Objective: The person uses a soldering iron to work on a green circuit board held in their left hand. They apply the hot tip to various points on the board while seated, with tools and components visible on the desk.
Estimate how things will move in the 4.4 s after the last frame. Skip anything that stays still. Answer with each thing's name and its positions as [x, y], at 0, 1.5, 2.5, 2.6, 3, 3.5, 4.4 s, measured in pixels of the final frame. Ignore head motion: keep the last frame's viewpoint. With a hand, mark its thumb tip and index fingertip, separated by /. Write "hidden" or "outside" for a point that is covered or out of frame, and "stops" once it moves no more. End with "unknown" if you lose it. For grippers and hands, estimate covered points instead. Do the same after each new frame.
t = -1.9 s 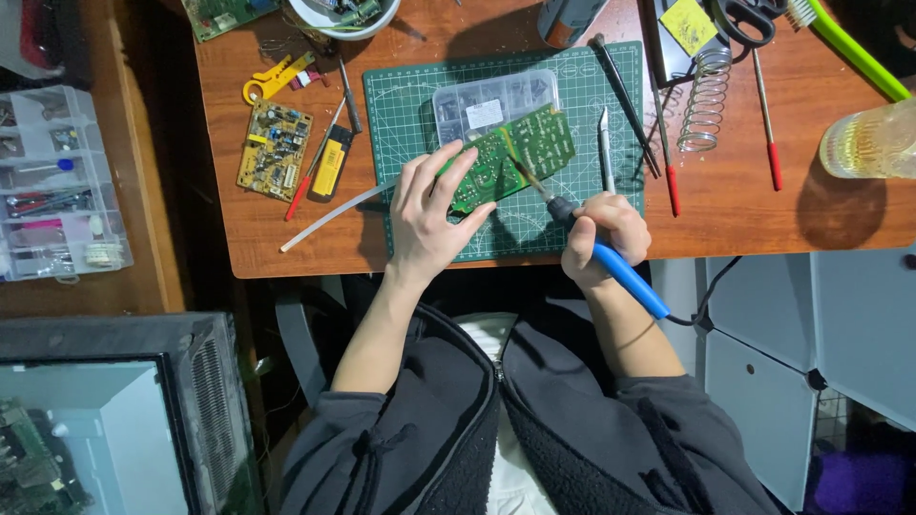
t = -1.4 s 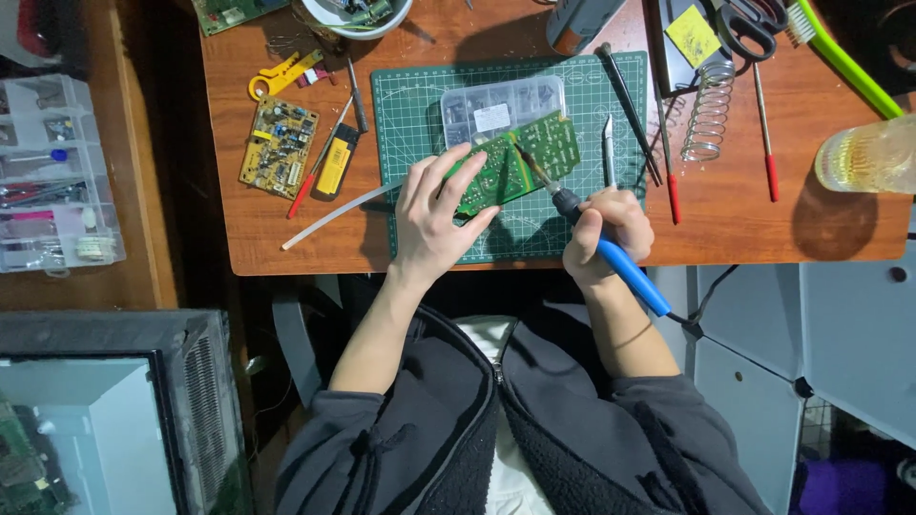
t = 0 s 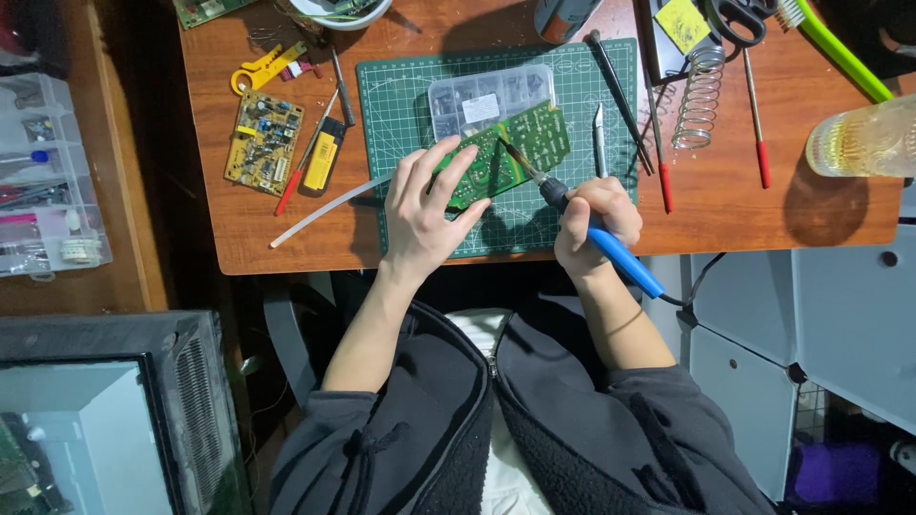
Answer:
right hand: [573, 198]/[569, 201] [564, 217]/[559, 211] [562, 214]/[559, 211] [557, 213]/[555, 210] [567, 213]/[561, 210] [556, 215]/[557, 208] [564, 213]/[559, 211]

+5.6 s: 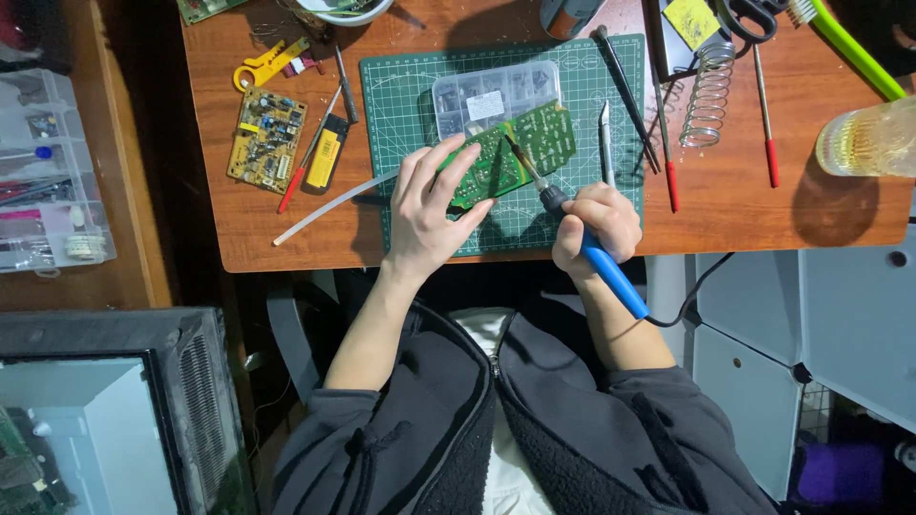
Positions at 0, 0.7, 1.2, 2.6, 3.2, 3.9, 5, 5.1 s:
blue-handled soldering iron: [588, 243] [616, 238] [621, 238] [643, 269] [637, 272] [602, 260] [601, 268] [600, 269]
left hand: [491, 194]/[480, 146] [491, 193]/[476, 137] [492, 193]/[476, 138] [493, 190]/[482, 145] [493, 190]/[480, 144] [493, 190]/[476, 142] [496, 194]/[464, 133] [496, 193]/[464, 135]
right hand: [565, 218]/[562, 209] [588, 227]/[594, 204] [600, 227]/[602, 213] [631, 236]/[616, 246] [621, 239]/[602, 240] [588, 228]/[574, 232] [587, 242]/[574, 239] [584, 240]/[572, 238]

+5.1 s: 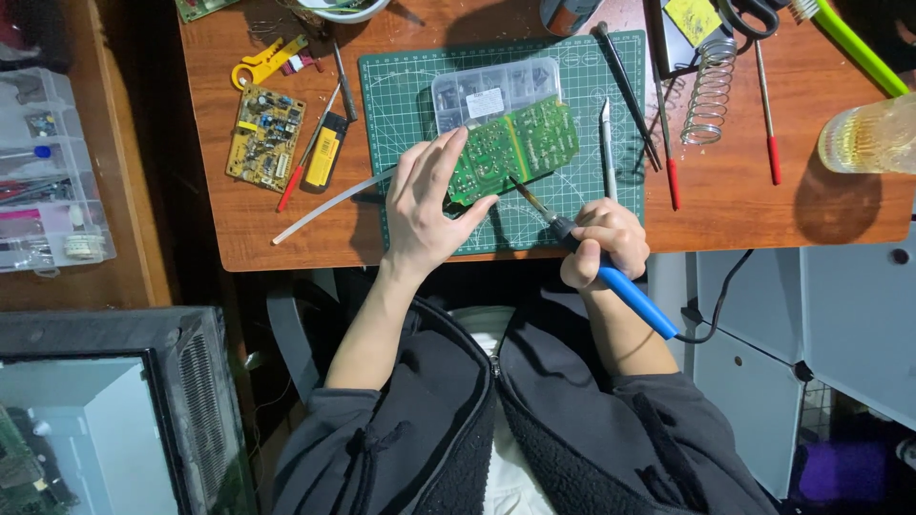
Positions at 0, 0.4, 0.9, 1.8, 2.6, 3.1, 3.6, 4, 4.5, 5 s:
blue-handled soldering iron: [601, 266] [599, 267] [597, 267] [599, 267] [596, 265] [600, 266] [596, 263] [618, 263] [661, 264] [644, 258]
right hand: [586, 237]/[573, 236] [583, 239]/[571, 237] [581, 237]/[569, 236] [582, 236]/[571, 236] [581, 239]/[570, 236] [582, 237]/[570, 235] [578, 235]/[567, 233] [611, 235]/[593, 235] [649, 232]/[629, 239] [631, 226]/[618, 233]

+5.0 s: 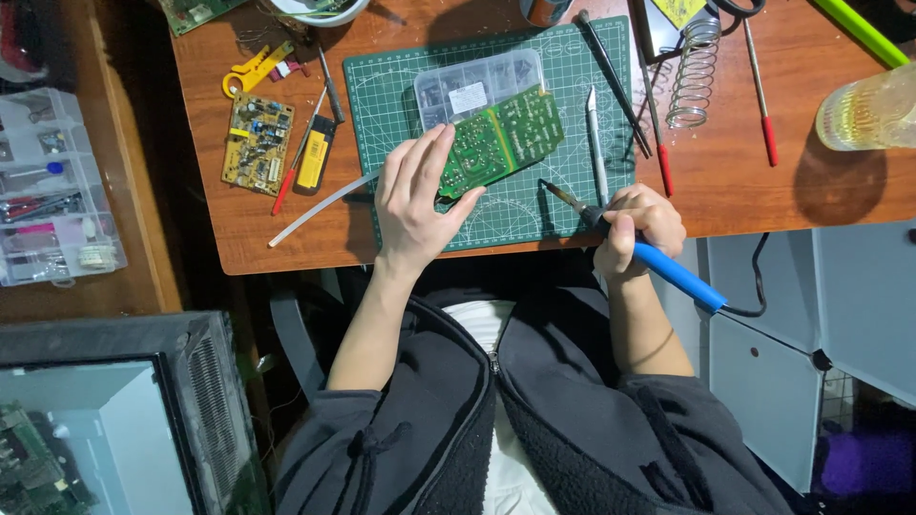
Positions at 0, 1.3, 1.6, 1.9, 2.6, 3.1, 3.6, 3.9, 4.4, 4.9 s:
blue-handled soldering iron: [635, 248] [589, 248] stops
right hand: [621, 216]/[610, 223] [572, 219]/[561, 223] stops

